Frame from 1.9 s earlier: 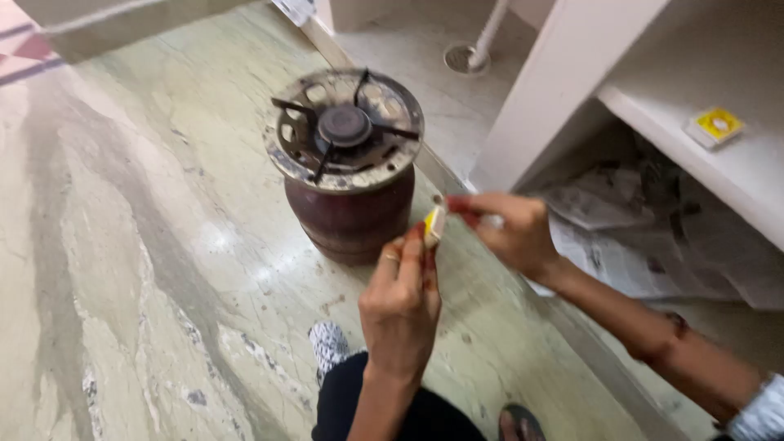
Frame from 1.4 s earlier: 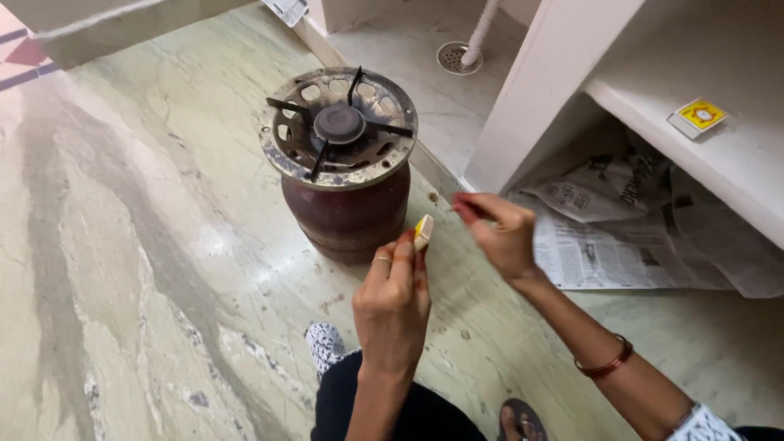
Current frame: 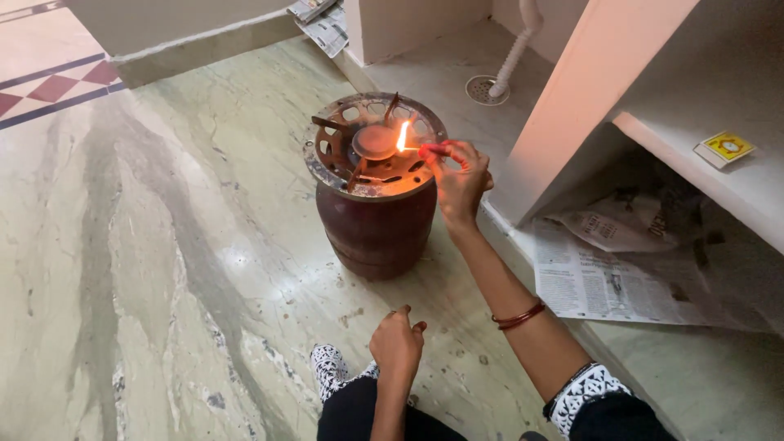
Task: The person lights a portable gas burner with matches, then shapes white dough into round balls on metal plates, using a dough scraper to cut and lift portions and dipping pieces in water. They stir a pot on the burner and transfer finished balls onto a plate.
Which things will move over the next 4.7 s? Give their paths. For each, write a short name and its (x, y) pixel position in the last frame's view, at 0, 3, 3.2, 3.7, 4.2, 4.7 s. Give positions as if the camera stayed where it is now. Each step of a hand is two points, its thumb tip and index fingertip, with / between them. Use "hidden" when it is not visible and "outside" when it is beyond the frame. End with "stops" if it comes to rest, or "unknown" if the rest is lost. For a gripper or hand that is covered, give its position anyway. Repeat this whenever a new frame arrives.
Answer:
left hand: (420, 323)/(406, 307) outside/(521, 433) outside unknown

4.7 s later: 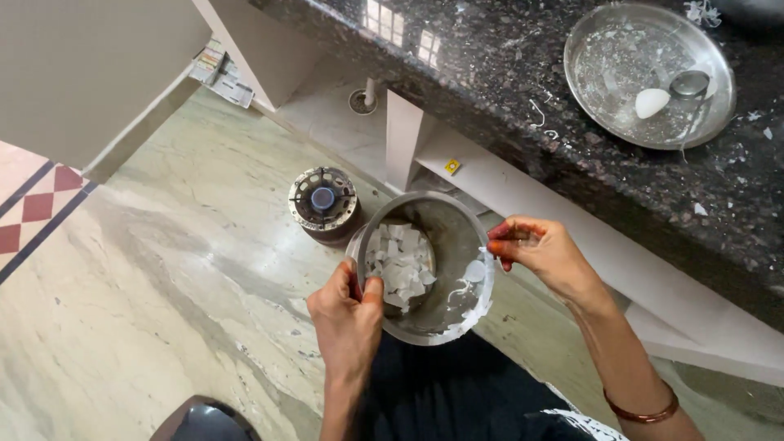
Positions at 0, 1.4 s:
steel pot with white chunks: (421, 267) (379, 252)
left hand: (373, 278)/(363, 290) (350, 287)/(349, 290)
right hand: (492, 248)/(489, 240) (461, 244)/(454, 232)

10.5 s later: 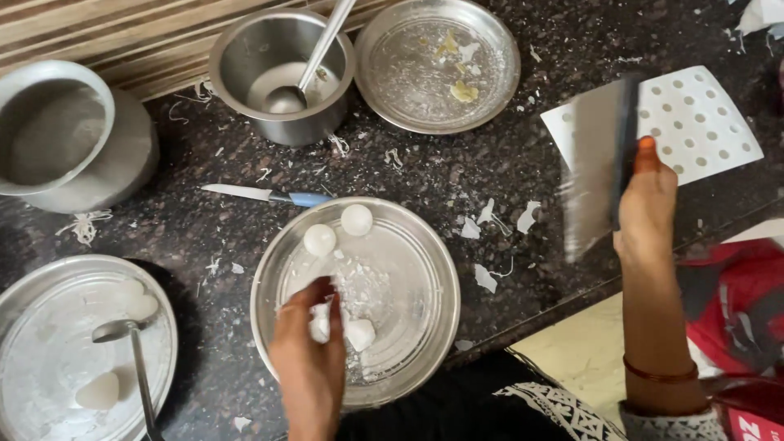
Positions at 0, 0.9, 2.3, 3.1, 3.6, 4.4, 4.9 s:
steel dough scraper with black handle: (600, 165) (604, 209) (533, 275) stops
flat white flake: (485, 278) hidden (418, 318) (386, 313) (373, 317) (377, 313) (391, 318)
left hand: (330, 298)/(317, 282) (485, 294)/(500, 266) (398, 320)/(395, 316) (358, 325)/(353, 325) (359, 326)/(350, 320) (349, 318)/(366, 325) (362, 319)/(370, 355)
right hand: (649, 152)/(617, 149) (664, 199)/(643, 199) (411, 332)/(409, 311) (379, 329)/(377, 311) (385, 324)/(383, 312) (373, 330)/(366, 302) (389, 321)/(381, 308)

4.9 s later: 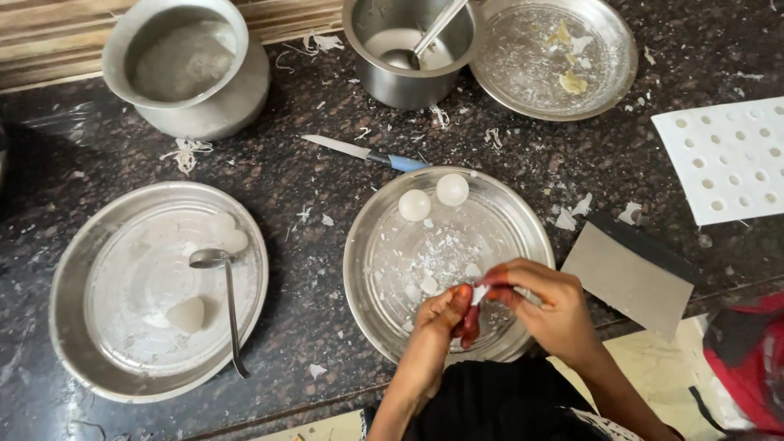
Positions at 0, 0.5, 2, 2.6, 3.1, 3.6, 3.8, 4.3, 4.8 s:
small bunch of white flakes: (572, 213) (572, 213) (572, 213) (572, 213) (572, 213) (570, 201) (592, 188) (523, 231) (481, 254)
left hand: (465, 287)/(468, 325) (468, 293)/(468, 318) (496, 303)/(504, 292) (479, 292)/(480, 288) (294, 368)/(292, 361) (318, 357)/(306, 348) (328, 366)/(308, 348) (401, 308)/(383, 291) (479, 275)/(479, 247)
right hand: (493, 293)/(487, 278) (487, 301)/(482, 289) (542, 251)/(534, 236) (549, 262)/(537, 248) (567, 221)/(581, 188) (571, 213)/(577, 191) (583, 198)/(587, 174) (531, 235)/(515, 224) (523, 266)/(489, 247)

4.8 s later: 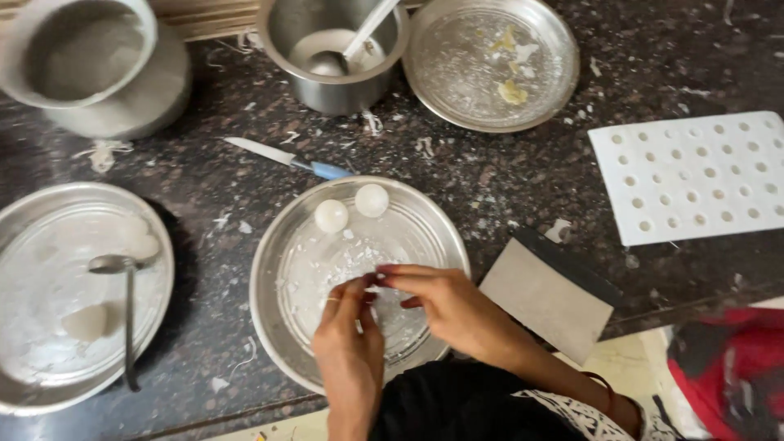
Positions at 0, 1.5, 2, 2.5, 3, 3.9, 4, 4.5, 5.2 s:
steel dough scraper with black handle: (549, 295) (549, 295) (549, 295) (549, 295) (549, 295) (549, 295) (549, 295) (549, 295) (508, 296)
thin white flake: (557, 230) (566, 234) (551, 219) (522, 211) (402, 303) (410, 299) (409, 292) hidden hidden
left hand: (367, 304)/(368, 275) (341, 303)/(331, 285) (333, 314)/(326, 295) (354, 311)/(350, 289) (389, 317)/(390, 303) (388, 313)/(389, 299) (386, 311)/(385, 296) (301, 333)/(289, 317) (323, 316)/(316, 294)
right hand: (418, 295)/(384, 274) (568, 246)/(563, 226) (564, 221)/(549, 197) (540, 219)/(537, 202) (417, 305)/(410, 293) (414, 308)/(410, 290) (413, 301)/(411, 282) (417, 295)/(410, 276) (511, 280)/(538, 245)

